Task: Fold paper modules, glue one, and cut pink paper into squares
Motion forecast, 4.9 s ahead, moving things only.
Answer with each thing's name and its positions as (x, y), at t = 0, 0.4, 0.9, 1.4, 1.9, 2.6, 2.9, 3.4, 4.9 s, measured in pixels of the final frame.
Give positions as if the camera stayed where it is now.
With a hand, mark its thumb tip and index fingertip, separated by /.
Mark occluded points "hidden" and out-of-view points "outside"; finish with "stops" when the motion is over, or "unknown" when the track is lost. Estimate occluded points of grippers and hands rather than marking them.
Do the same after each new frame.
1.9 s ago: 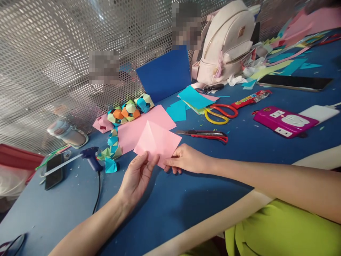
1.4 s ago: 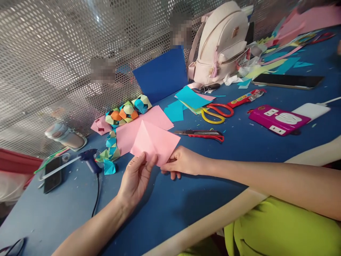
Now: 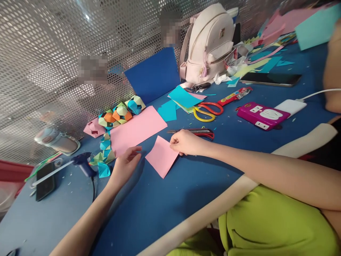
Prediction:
folded stack of pink paper squares: (162, 156) (167, 158) (168, 161) (168, 159) (172, 157) stops
red utility knife: (198, 133) (198, 133) (198, 133) (196, 130) (197, 128) (208, 128) (211, 133) (215, 142) (216, 147)
left hand: (144, 156)/(143, 149) (162, 158)/(169, 153) (162, 150)/(171, 142) (164, 150)/(170, 141) (167, 153)/(173, 144) (164, 153)/(169, 151) (164, 152)/(169, 150) (165, 152)/(171, 147) (171, 156)/(179, 152)
right hand: (174, 148)/(175, 152) (175, 148)/(178, 153) (175, 146)/(178, 153) (203, 134)/(202, 127) (197, 136)/(197, 133) (211, 133)/(207, 135) (215, 140)/(209, 139) (218, 151)/(211, 149) (217, 157)/(208, 155)

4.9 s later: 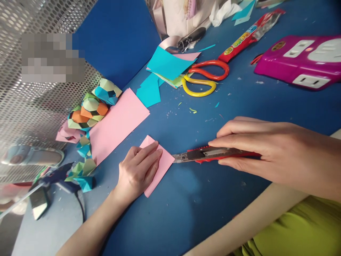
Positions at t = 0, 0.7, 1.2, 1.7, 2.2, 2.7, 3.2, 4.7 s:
red utility knife: (216, 154) (213, 158) (205, 161) (204, 166) (196, 172) (191, 174) (190, 177) (180, 185)
right hand: (219, 159)/(205, 156) (217, 161)/(206, 162) (210, 165)/(199, 162) (208, 169)/(197, 168) (202, 174)/(191, 174) (197, 175)/(185, 174) (197, 178)/(187, 177) (191, 181)/(181, 185)

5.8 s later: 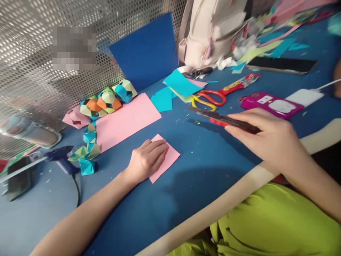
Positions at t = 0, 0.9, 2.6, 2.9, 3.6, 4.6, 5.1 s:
red utility knife: (226, 122) (216, 135) stops
left hand: (164, 153)/(170, 147) (159, 148)/(161, 141) (150, 162)/(152, 149) (105, 192)/(105, 178) (63, 216)/(75, 200) outside/(110, 250) outside

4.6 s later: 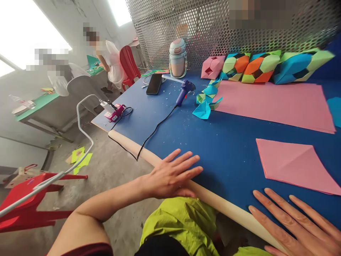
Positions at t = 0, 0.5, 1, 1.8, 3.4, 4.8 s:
left hand: (192, 196)/(198, 167) (134, 142)/(141, 134) (174, 183)/(187, 177) (182, 175)/(186, 178) (178, 175)/(196, 182) unknown

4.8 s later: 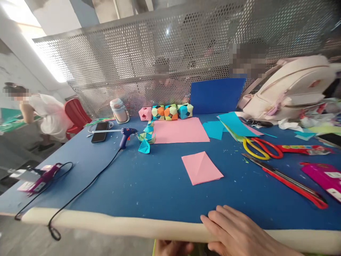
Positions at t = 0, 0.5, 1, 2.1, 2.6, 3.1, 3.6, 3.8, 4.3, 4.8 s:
right hand: (214, 236)/(202, 223) (209, 237)/(210, 233) (207, 228)/(214, 233) (285, 245)/(282, 234) (287, 240)/(290, 225) (269, 223)/(265, 211) (248, 191)/(240, 185) (226, 169)/(222, 168) (206, 160)/(203, 158) (207, 163)/(205, 164)

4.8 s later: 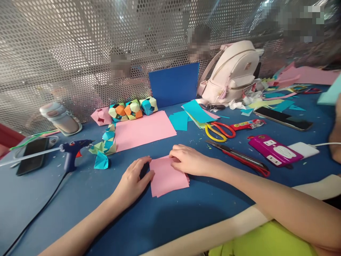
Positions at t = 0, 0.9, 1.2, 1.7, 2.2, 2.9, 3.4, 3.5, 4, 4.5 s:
folded stack of pink paper squares: (169, 176) (169, 186) (169, 186) (169, 186) (169, 181) (168, 180) (169, 182) (169, 181) (169, 179) (180, 119)
creased pink paper square: hidden (155, 165) (157, 164) (148, 162) (132, 155) (127, 157) (127, 158) (126, 156) (126, 156) (131, 163)
left hand: (151, 170)/(153, 160) (146, 164)/(147, 162) (147, 164)/(145, 172) (131, 153)/(133, 158) (112, 146)/(113, 146) (105, 146)/(106, 147) (104, 147)/(105, 148) (103, 147)/(104, 147) (106, 146)/(105, 149) (111, 148)/(111, 151)
right hand: (174, 162)/(173, 163) (168, 155)/(171, 161) (168, 154)/(174, 157) (170, 154)/(170, 159) (177, 175)/(177, 168) (175, 177)/(165, 156) (176, 173)/(176, 174) (176, 173)/(170, 170) (180, 171)/(165, 160) (188, 107)/(190, 94)

